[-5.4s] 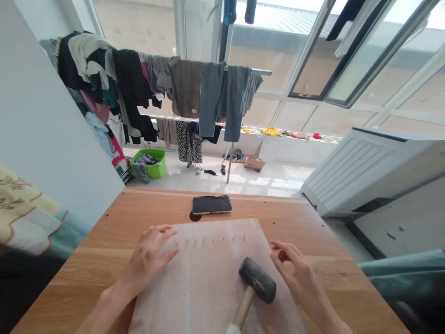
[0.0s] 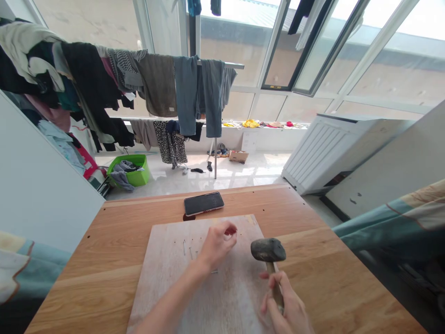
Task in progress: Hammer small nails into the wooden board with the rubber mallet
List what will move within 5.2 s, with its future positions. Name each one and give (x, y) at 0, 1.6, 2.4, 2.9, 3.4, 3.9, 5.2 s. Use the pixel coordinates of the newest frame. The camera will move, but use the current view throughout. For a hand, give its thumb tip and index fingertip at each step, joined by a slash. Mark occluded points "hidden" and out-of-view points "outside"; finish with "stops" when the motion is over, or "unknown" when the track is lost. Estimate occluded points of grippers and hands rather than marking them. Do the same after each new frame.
rubber mallet: (271, 267) hidden (264, 256) (263, 256) (264, 257) (256, 247) hidden
small metal nail: (233, 236) (242, 230) (243, 234) stops
small metal nail: hidden hidden hidden (222, 239) (229, 231) stops
left hand: (234, 236)/(239, 235) (239, 236)/(246, 229) (210, 250)/(216, 249) (219, 246)/(225, 247) (229, 234)/(233, 235) (229, 235)/(234, 227) (213, 238)/(219, 232)

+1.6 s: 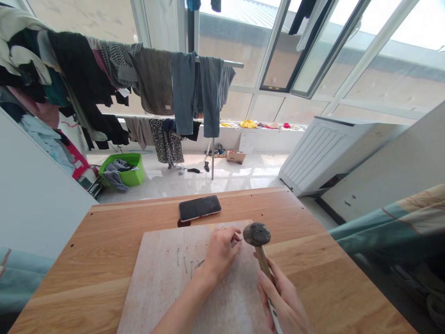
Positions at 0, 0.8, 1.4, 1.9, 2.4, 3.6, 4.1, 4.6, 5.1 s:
rubber mallet: hidden (263, 267) (262, 267) (264, 267) (256, 258) hidden hidden (246, 280) (233, 263)
small metal nail: hidden hidden (219, 248) (226, 239) stops
small metal nail: hidden hidden hidden hidden hidden (208, 243) (216, 242) stops
left hand: (237, 243)/(244, 237) (206, 261)/(212, 259) (215, 256)/(223, 257) (227, 242)/(231, 243) (226, 243)/(231, 234) (209, 247)/(216, 240) (217, 243)/(221, 245) (215, 245)/(222, 241) (215, 246)/(223, 233)

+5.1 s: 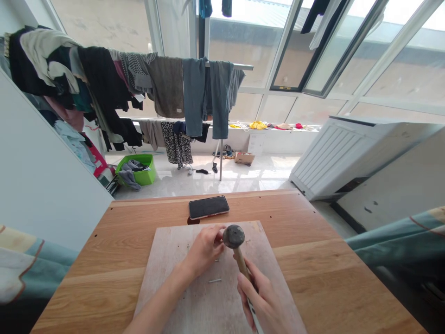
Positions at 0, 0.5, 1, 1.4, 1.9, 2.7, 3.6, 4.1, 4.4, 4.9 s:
rubber mallet: (241, 261) (244, 264) (243, 264) (241, 264) (229, 259) (242, 271) (235, 264) (220, 262) (215, 265) (241, 262)
small metal nail: (216, 261) (218, 262) (212, 240) (212, 240) (210, 240) (213, 242) stops
small metal nail: hidden hidden (199, 272) (199, 272) (199, 272) hidden (200, 242) (200, 242) (199, 242) (203, 244)
small metal nail: (215, 280) (215, 280) (215, 280) (215, 280) (215, 280) (215, 280) (215, 280) (215, 280) (215, 280) (202, 259)
left hand: (223, 244)/(231, 231) (210, 267)/(216, 270) (212, 241)/(217, 242) (212, 242)/(219, 231) (211, 243)/(218, 229) (198, 271)/(209, 273) (201, 245)/(204, 246) (202, 245)/(206, 238) (204, 244)/(206, 235) (223, 294)/(226, 292)

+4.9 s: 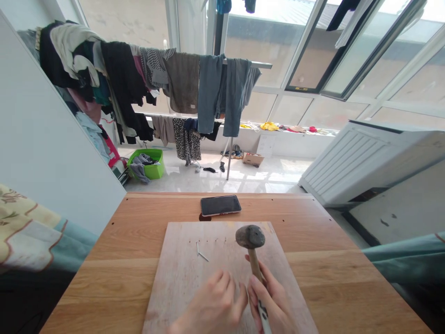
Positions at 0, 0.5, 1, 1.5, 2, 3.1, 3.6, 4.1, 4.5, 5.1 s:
rubber mallet: (254, 263) (257, 268) (240, 263) (228, 258) (221, 262) (227, 262) (226, 261) (212, 259) (224, 261) (243, 263)
small metal nail: (213, 255) (201, 235) (204, 239) (205, 237) (204, 239) stops
small metal nail: (197, 248) hidden hidden hidden hidden (194, 239) (193, 238) (194, 237) (198, 241) (198, 241)
left hand: (235, 292)/(238, 290) (205, 238)/(210, 239) (204, 240)/(207, 242) (206, 241)/(211, 235) (205, 242)/(210, 232) (196, 239)/(200, 243) (197, 239)/(201, 237) (199, 241)/(201, 231) (195, 240)/(194, 234) (198, 263)/(205, 267)
right hand: (252, 273)/(241, 260) (256, 279)/(245, 267) (238, 272)/(229, 259) (224, 267)/(218, 251) (217, 274)/(214, 258) (223, 273)/(222, 257) (221, 270)/(219, 255) (205, 271)/(204, 257) (217, 273)/(215, 257) (238, 277)/(234, 261)

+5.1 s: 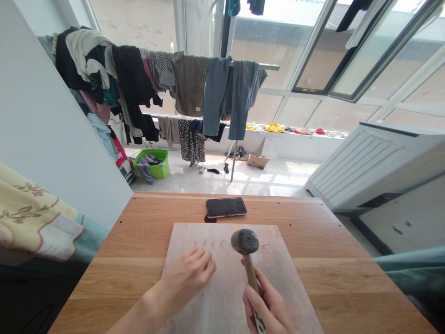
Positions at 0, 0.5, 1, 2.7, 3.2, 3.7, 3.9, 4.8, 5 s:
wooden board: (229, 282) (229, 282) (229, 282) (229, 282) (229, 282) (261, 288) (318, 299) (245, 280) (244, 278)
rubber mallet: (249, 267) (245, 267) (240, 269) (226, 271) (255, 279) (279, 285) stops
small metal nail: (211, 261) (191, 247) (192, 241) stops
left hand: (204, 265)/(211, 269) (182, 253)/(193, 250) (192, 240)/(195, 242) (194, 242)/(195, 234) (164, 277)/(164, 255) unknown
right hand: (246, 282)/(240, 264) (245, 283)/(241, 269) (240, 285)/(234, 272) (223, 285)/(214, 271) unknown

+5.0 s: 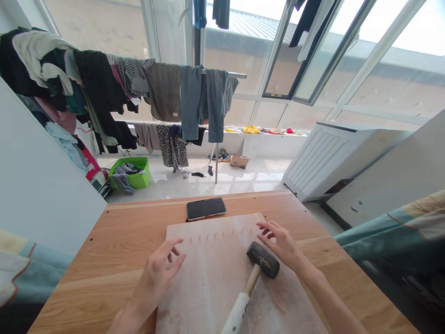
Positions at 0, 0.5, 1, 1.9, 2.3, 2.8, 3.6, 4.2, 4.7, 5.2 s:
wooden board: (226, 276) (226, 276) (226, 276) (226, 276) (190, 284) (138, 298) (224, 275) stops
rubber mallet: (255, 274) (255, 274) (255, 274) (255, 274) (255, 274) (255, 274) (255, 274) (268, 269) (278, 266) (279, 250)
small metal nail: (252, 231) (242, 230) hidden hidden hidden hidden hidden hidden hidden hidden
left hand: (183, 255)/(183, 244) (197, 238)/(200, 234) (209, 236)/(212, 234) (148, 311)/(152, 287) (103, 327)/(107, 301) (51, 330)/(50, 309) (208, 266)/(219, 266) (242, 245)/(250, 247) (252, 232)/(257, 232) (252, 232)/(257, 227)
right hand: (260, 234)/(255, 228) (243, 229)/(239, 233) (228, 230)/(230, 233) (285, 255)/(279, 246) (258, 274)/(249, 256) (216, 298)/(210, 277) (261, 294)/(254, 281) unknown

